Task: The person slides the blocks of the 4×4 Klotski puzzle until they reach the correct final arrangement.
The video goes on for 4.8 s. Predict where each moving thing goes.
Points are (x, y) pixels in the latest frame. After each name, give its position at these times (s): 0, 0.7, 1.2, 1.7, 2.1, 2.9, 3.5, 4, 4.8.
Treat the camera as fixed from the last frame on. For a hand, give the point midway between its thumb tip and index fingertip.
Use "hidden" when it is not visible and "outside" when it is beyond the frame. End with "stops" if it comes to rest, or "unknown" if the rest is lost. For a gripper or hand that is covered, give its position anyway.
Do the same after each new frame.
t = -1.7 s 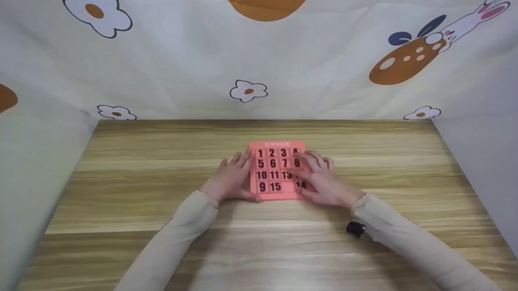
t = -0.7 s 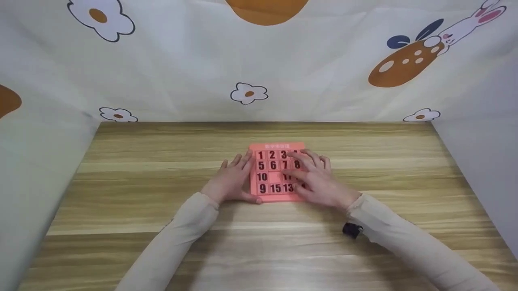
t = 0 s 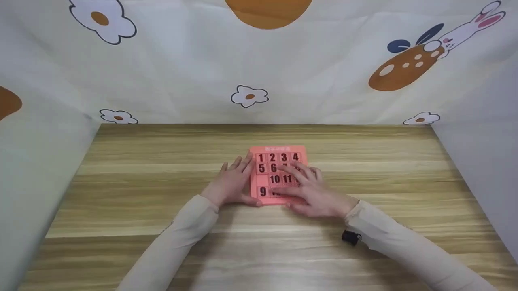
pink number 10 tile: (274, 179) (274, 179) (274, 179) (274, 179) (274, 179) (275, 180) (262, 180) stops
pink number 11 tile: (287, 179) (287, 179) (287, 179) (287, 179) (287, 179) (287, 179) (287, 179) (275, 180) (275, 179)
right hand: (276, 199) (273, 195) (289, 196) (287, 202) (291, 190) (278, 196) (270, 192) (282, 189) (305, 194)

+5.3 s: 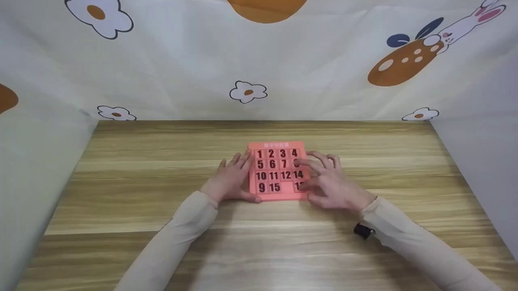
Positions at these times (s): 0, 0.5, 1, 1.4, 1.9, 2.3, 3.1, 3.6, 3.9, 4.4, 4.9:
pink number 11 tile: (274, 175) (274, 175) (275, 188) stops
pink number 12 tile: (286, 175) (286, 175) (286, 175) (274, 175) stops
pink number 13 tile: (299, 186) hidden hidden hidden (299, 176) (299, 176) (299, 176) (299, 176) (299, 176) (299, 176) (287, 176)
pink number 14 tile: (298, 174) (298, 174) (298, 174) (298, 174) (298, 175) (285, 175) (286, 175) (287, 187) (287, 187) (288, 187) (300, 186)
pink number 15 tile: (274, 188) (287, 187) (296, 184) stops
right hand: (297, 195) (288, 196) (280, 193) (280, 187) (303, 182) (299, 191) (295, 185) (301, 181) (297, 190) (293, 195) (287, 186)

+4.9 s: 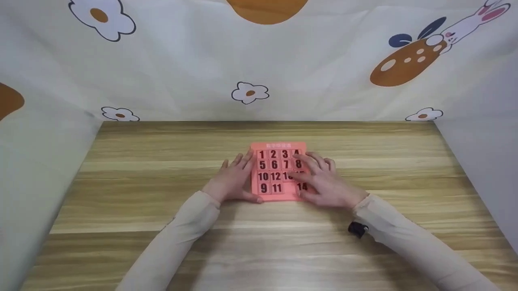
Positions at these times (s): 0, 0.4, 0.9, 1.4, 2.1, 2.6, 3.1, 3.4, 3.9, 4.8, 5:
pink number 9 tile: (264, 188) (264, 188) (264, 188) (264, 188) (264, 188) (264, 188) (264, 188) (264, 188) (264, 188) (263, 182) (263, 176)
pink number 11 tile: (277, 188) (277, 188) (277, 188) (275, 176) (275, 176) (275, 176) (275, 176) (275, 176) (276, 176) (286, 176) (288, 176)
pink number 12 tile: (275, 176) (275, 176) (287, 176) (287, 176) (287, 176) (287, 176) (287, 176) (293, 175) hidden hidden hidden
pink number 13 tile: (288, 176) (289, 188) (289, 188) (289, 188) (279, 188) stops
pink number 14 tile: (302, 187) (302, 187) hidden hidden hidden (290, 188) stops
pink number 15 tile: (300, 175) (300, 175) (300, 175) (300, 175) (300, 175) (300, 175) (302, 187) stops
right hand: (289, 187) (286, 190) (282, 186) (276, 189) (281, 193) (298, 192) (299, 194) (290, 185) (275, 187) (267, 197) (270, 193)

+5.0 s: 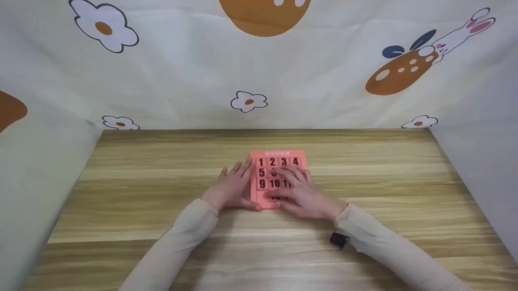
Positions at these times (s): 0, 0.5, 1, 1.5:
pink number 13 tile: (276, 196) (263, 196) stops
pink number 14 tile: (288, 195) (288, 195) (287, 195) (275, 196)
right hand: (270, 200) (273, 205) (289, 200) (287, 203)

